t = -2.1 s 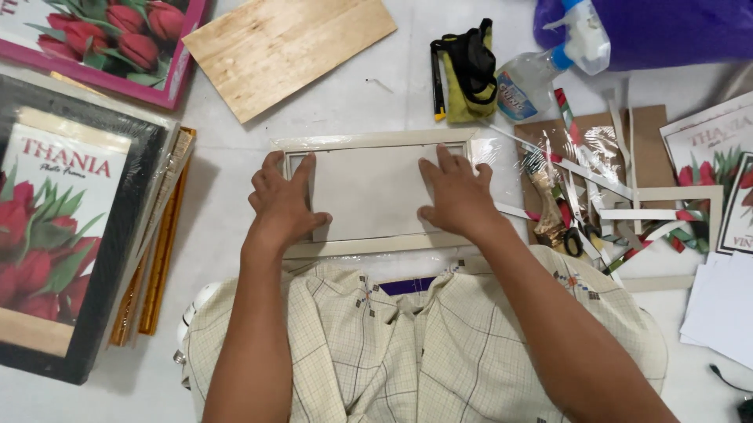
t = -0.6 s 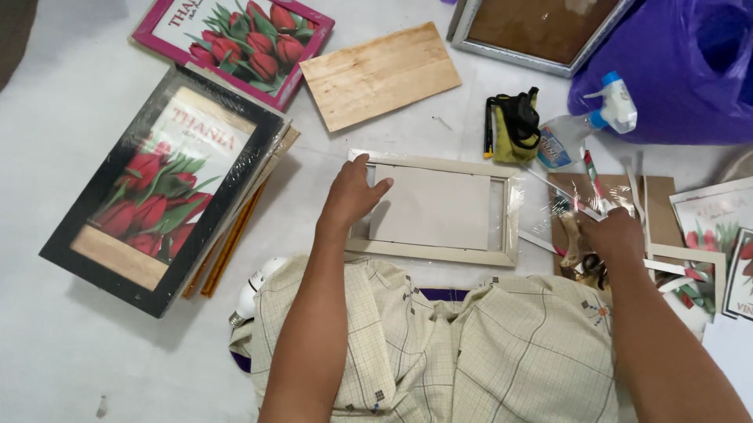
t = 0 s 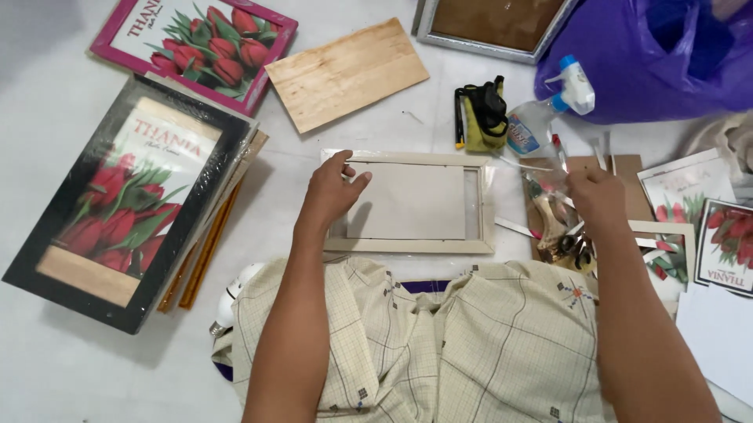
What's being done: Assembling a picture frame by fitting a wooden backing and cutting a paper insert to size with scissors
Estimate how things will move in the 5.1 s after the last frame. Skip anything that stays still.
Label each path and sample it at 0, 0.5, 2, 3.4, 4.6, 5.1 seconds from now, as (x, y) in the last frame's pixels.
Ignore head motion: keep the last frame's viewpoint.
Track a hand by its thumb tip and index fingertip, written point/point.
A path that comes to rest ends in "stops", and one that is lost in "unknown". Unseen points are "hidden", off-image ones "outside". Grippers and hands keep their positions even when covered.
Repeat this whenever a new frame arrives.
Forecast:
clear plastic sheet: (535, 197) (441, 209) (402, 208) (387, 186) (391, 174) (383, 180)
left hand: (368, 178)/(350, 157) (419, 193)/(409, 189) (373, 194)/(364, 189) (395, 227)/(367, 187) (387, 224)/(372, 193) (389, 210)/(374, 175)
right hand: (572, 181)/(571, 189) (478, 186)/(476, 175) (429, 224)/(414, 190) (439, 234)/(434, 200) (451, 238)/(454, 206) (482, 243)/(477, 215)

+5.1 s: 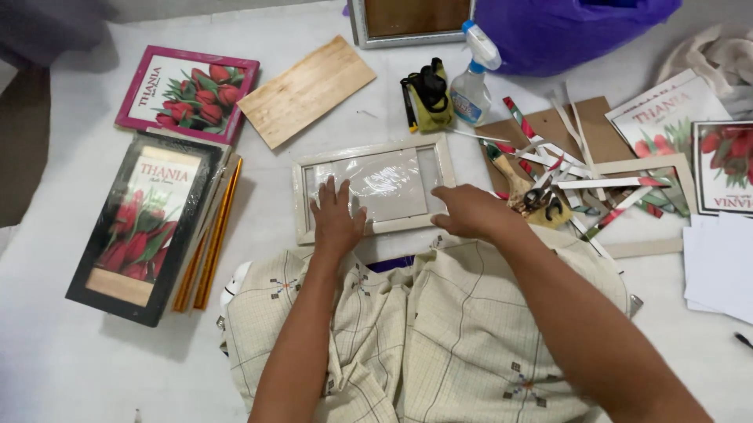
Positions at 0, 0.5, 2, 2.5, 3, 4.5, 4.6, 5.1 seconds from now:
wooden backing board: (307, 92) (317, 93) (382, 157) (412, 151) (418, 167) (415, 189) (416, 190) (426, 170)
clear plastic sheet: (372, 187) (330, 193) stops
left hand: (364, 210)/(345, 181) (296, 144)/(270, 149) (311, 208)/(291, 196) (353, 236)/(334, 210) (344, 230)/(331, 208) (329, 230)/(335, 209) (330, 230)/(335, 210) (347, 245)/(342, 228)
right hand: (437, 219)/(436, 196) (407, 222)/(406, 202) (458, 156)/(462, 145) (490, 160)/(504, 121) (486, 164)/(495, 127) (469, 189)/(491, 175) (469, 188)/(492, 174) (481, 171)/(490, 166)

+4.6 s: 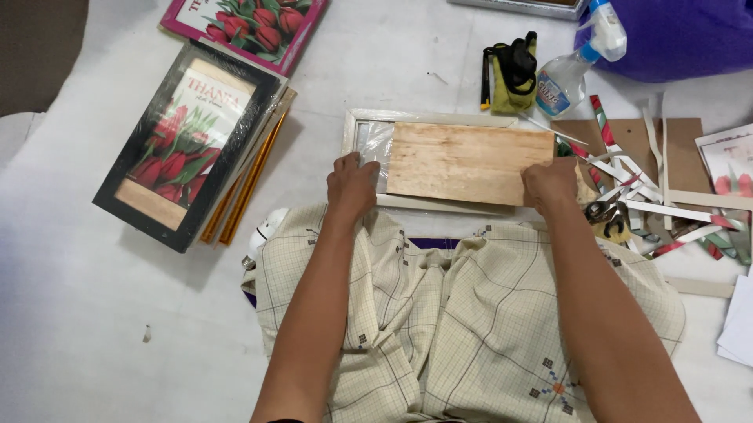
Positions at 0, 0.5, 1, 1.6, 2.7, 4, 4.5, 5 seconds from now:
wooden backing board: (471, 165) (483, 144) (487, 130) (483, 156) (434, 162) stops
left hand: (368, 188)/(377, 168) (382, 207)/(381, 189) (381, 204)/(382, 192) (386, 207)/(387, 173) (356, 178)/(352, 164) (371, 185)/(358, 162) (371, 186)/(354, 168) (364, 186)/(363, 178)
right hand: (526, 175)/(553, 165) (542, 159)/(552, 156) (549, 154)/(555, 155) (543, 163)/(562, 155) (504, 185)/(516, 150) (505, 195)/(513, 173) (506, 201)/(525, 172) (499, 192)/(528, 170)

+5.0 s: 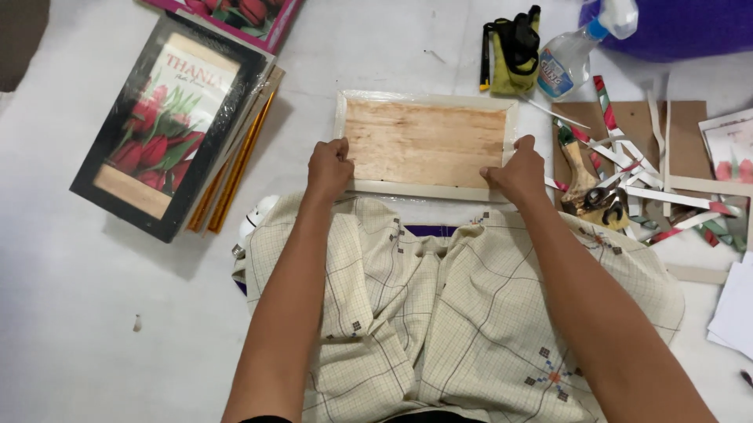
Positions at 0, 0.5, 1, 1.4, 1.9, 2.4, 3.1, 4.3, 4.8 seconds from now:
wooden backing board: (424, 143) (428, 145) (426, 148) (424, 143) (518, 37) (498, 48) (495, 48) (472, 50) (471, 47)
left hand: (348, 164)/(347, 156) (342, 145)/(347, 135) (347, 147)/(350, 137) (344, 128)/(342, 127) (349, 141)/(318, 125) (348, 144)/(335, 144) (343, 142)/(337, 146) (381, 110)/(374, 108) (450, 123)/(440, 105)
right hand: (486, 170)/(516, 148) (486, 173)/(510, 144) (485, 176)/(515, 134) (489, 149)/(512, 140) (592, 97)/(576, 88) (591, 98)/(581, 93) stops

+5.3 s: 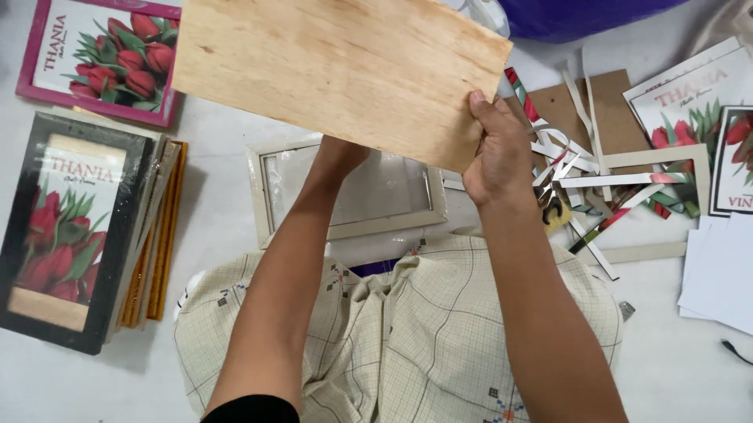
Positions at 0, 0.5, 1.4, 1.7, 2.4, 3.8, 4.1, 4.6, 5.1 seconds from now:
wooden backing board: (341, 65) (344, 64) (389, 98) (380, 124) (339, 178) (337, 192) stops
left hand: (391, 137)/(380, 114) (390, 152)/(379, 123) (352, 240)/(327, 203) (282, 205)/(279, 186) (250, 222)/(254, 211) (265, 227)/(247, 194) (273, 225)/(245, 191) (272, 221)/(242, 189) (259, 204)/(254, 198)
right hand: (480, 98)/(477, 89) (488, 100)/(484, 93) (487, 108)/(502, 91) (470, 122)/(481, 104) (425, 182)/(427, 145) (424, 192)/(425, 184) (420, 190)/(422, 168) (422, 185)/(429, 159) (411, 168)/(417, 158)

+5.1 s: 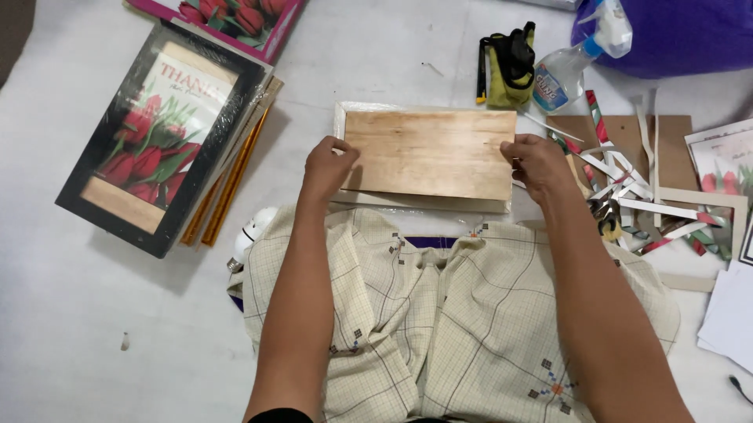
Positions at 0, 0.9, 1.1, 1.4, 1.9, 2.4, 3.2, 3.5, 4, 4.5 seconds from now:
wooden backing board: (429, 154) (436, 128) (444, 121) (490, 63) (469, 80) (489, 68) (440, 123) (433, 139) (428, 150) (426, 153)
left hand: (356, 151)/(345, 148) (347, 131)/(349, 124) (355, 120)/(356, 114) (415, 175)/(406, 137) (408, 198)/(402, 177) (391, 170)/(386, 132) (341, 115)/(347, 116) (347, 144)/(345, 137) (342, 154)/(344, 148) (342, 160)/(344, 156)
right hand: (501, 147)/(506, 139) (523, 137)/(536, 102) (534, 132)/(542, 106) (573, 118)/(587, 97) (560, 121)/(576, 103) (571, 121)/(581, 99) (524, 134)/(536, 118) (510, 145)/(520, 129) (504, 158)/(509, 141) (502, 170)/(506, 148)

